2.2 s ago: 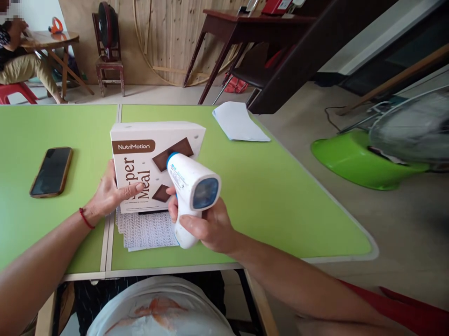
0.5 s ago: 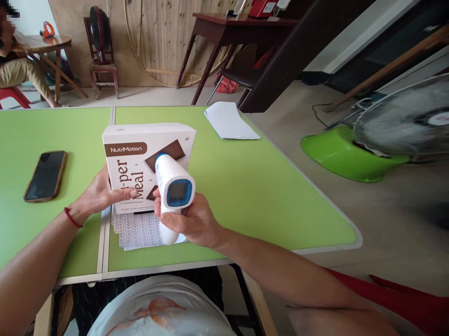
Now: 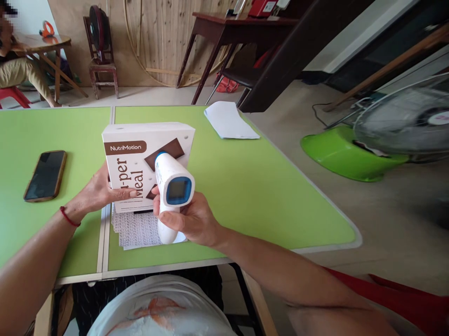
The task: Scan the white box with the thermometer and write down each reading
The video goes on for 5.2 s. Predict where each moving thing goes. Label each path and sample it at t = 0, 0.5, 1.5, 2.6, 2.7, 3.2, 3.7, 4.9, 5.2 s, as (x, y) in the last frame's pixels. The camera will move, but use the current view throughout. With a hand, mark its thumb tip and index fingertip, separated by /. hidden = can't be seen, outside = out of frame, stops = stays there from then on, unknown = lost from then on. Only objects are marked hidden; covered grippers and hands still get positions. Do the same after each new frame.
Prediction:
white NutriMotion box: (145, 168) (128, 144) (132, 146) stops
white and blue infrared thermometer: (173, 192) (186, 170) (184, 173) stops
black pen: (147, 212) (147, 212) (156, 208) (207, 198) (207, 199) (205, 200) (207, 198) stops
left hand: (140, 195)/(138, 175) (130, 177)/(118, 151) (118, 167)/(84, 135) (163, 229)/(163, 217) stops
right hand: (157, 217)/(159, 207) (172, 200)/(171, 184) (175, 201)/(176, 200) (178, 196)/(182, 201) (178, 196)/(182, 202) (177, 196)/(182, 203) (178, 196)/(183, 202) stops

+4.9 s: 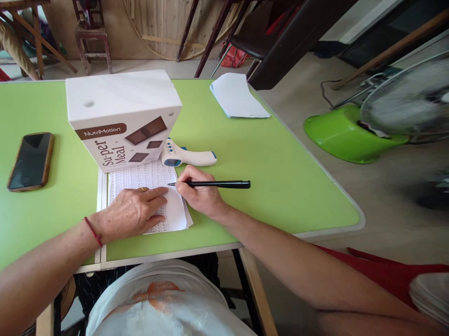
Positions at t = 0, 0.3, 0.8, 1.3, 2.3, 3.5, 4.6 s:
white NutriMotion box: (126, 124) (126, 124) (126, 124) (126, 124) (123, 124) (141, 147) (142, 149)
white and blue infrared thermometer: (187, 157) (187, 157) (187, 157) (187, 157) (187, 157) (186, 173) (178, 172)
black pen: (210, 184) (211, 182) (211, 184) (211, 183) (165, 198) stops
left hand: (161, 216)/(161, 205) (161, 216)/(161, 205) (161, 216)/(161, 205) (161, 215)/(162, 206) (126, 158)/(102, 128) (138, 173)/(125, 147) (137, 175)/(123, 146)
right hand: (179, 182)/(184, 188) (180, 182)/(186, 187) (180, 182)/(185, 188) (181, 182)/(186, 188) (187, 175)/(178, 170) (173, 201)/(169, 182) (164, 197)/(163, 191)

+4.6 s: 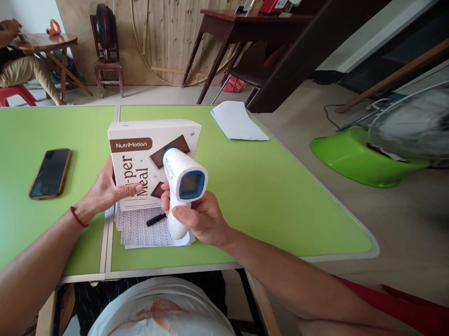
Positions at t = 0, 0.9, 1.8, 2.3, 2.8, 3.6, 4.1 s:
white NutriMotion box: (151, 165) (150, 165) (145, 155) (141, 148) (136, 142) stops
white and blue infrared thermometer: (182, 188) (181, 187) (199, 170) (185, 169) (189, 169) stops
black pen: (158, 218) (158, 218) (158, 218) (158, 218) (158, 218) (218, 201) (214, 205)
left hand: (145, 189)/(133, 162) (146, 189)/(135, 163) (140, 181)/(126, 151) unknown
right hand: (169, 210)/(168, 205) (168, 210)/(165, 200) (185, 199)/(181, 190) (182, 176)/(181, 161) (184, 196)/(184, 195) (184, 198)/(185, 197) (182, 201)/(185, 205)

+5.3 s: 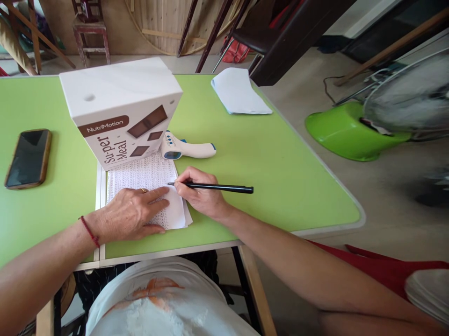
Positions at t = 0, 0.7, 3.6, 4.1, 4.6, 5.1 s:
white NutriMotion box: (123, 117) (123, 117) (121, 120) (132, 131) (143, 149) (145, 149)
white and blue infrared thermometer: (186, 148) (186, 148) (179, 148) (232, 111) (191, 173) (183, 171)
black pen: (211, 187) (212, 186) (149, 215) stops
left hand: (163, 228)/(164, 205) (162, 229)/(164, 205) (122, 155)/(99, 129) (126, 157)/(115, 140) (138, 171)/(126, 145) (139, 174)/(129, 144)
right hand: (179, 183)/(181, 189) (179, 182)/(181, 188) (189, 156)/(180, 136) (204, 133)/(207, 119) (174, 200)/(167, 189) (167, 203)/(159, 183)

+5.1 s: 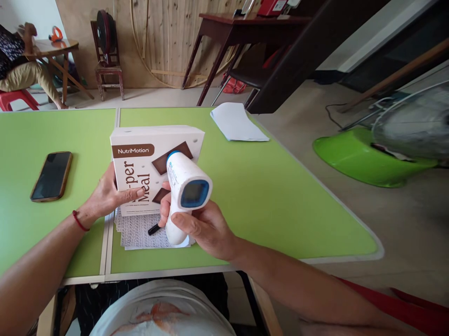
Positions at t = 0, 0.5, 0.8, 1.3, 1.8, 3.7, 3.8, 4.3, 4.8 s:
white NutriMotion box: (153, 171) (152, 171) (152, 170) (152, 170) (151, 170) (139, 144) stops
white and blue infrared thermometer: (184, 192) (181, 195) (180, 196) (180, 195) (179, 196) (193, 174) stops
black pen: (155, 229) (155, 229) (155, 229) (155, 229) (155, 229) (155, 229) (155, 229) (190, 192) (208, 202)
left hand: (147, 192)/(139, 165) (146, 193)/(139, 168) (146, 194)/(137, 169) (146, 194)/(138, 168) (147, 196)/(141, 176) (120, 167)/(95, 144) (127, 175)/(101, 159) (170, 236)/(166, 199) (172, 253)/(176, 227)
right hand: (171, 219)/(164, 201) (168, 220)/(166, 207) (164, 220)/(164, 209) (167, 219)/(165, 210) (163, 218)/(165, 209) (187, 190)/(185, 188) (186, 207)/(185, 209) (224, 190)/(219, 191) (190, 201)/(191, 199)

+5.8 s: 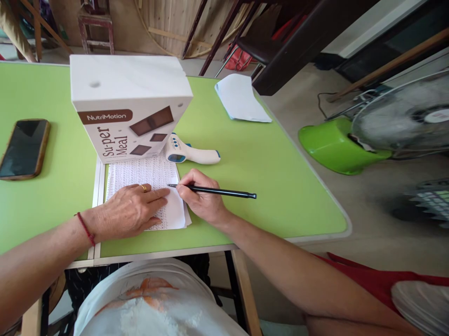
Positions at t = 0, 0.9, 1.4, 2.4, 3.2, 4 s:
black pen: (213, 190) (214, 190) (213, 190) (217, 189) (226, 191) (166, 195)
left hand: (159, 218)/(162, 206) (159, 218)/(161, 206) (158, 218)/(161, 205) (159, 218)/(160, 206) (158, 218)/(159, 206) (125, 145)/(105, 112)
right hand: (179, 185)/(185, 192) (180, 185)/(186, 192) (182, 184)/(187, 191) (184, 184)/(189, 191) (192, 179)/(192, 178) (190, 185)/(180, 184)

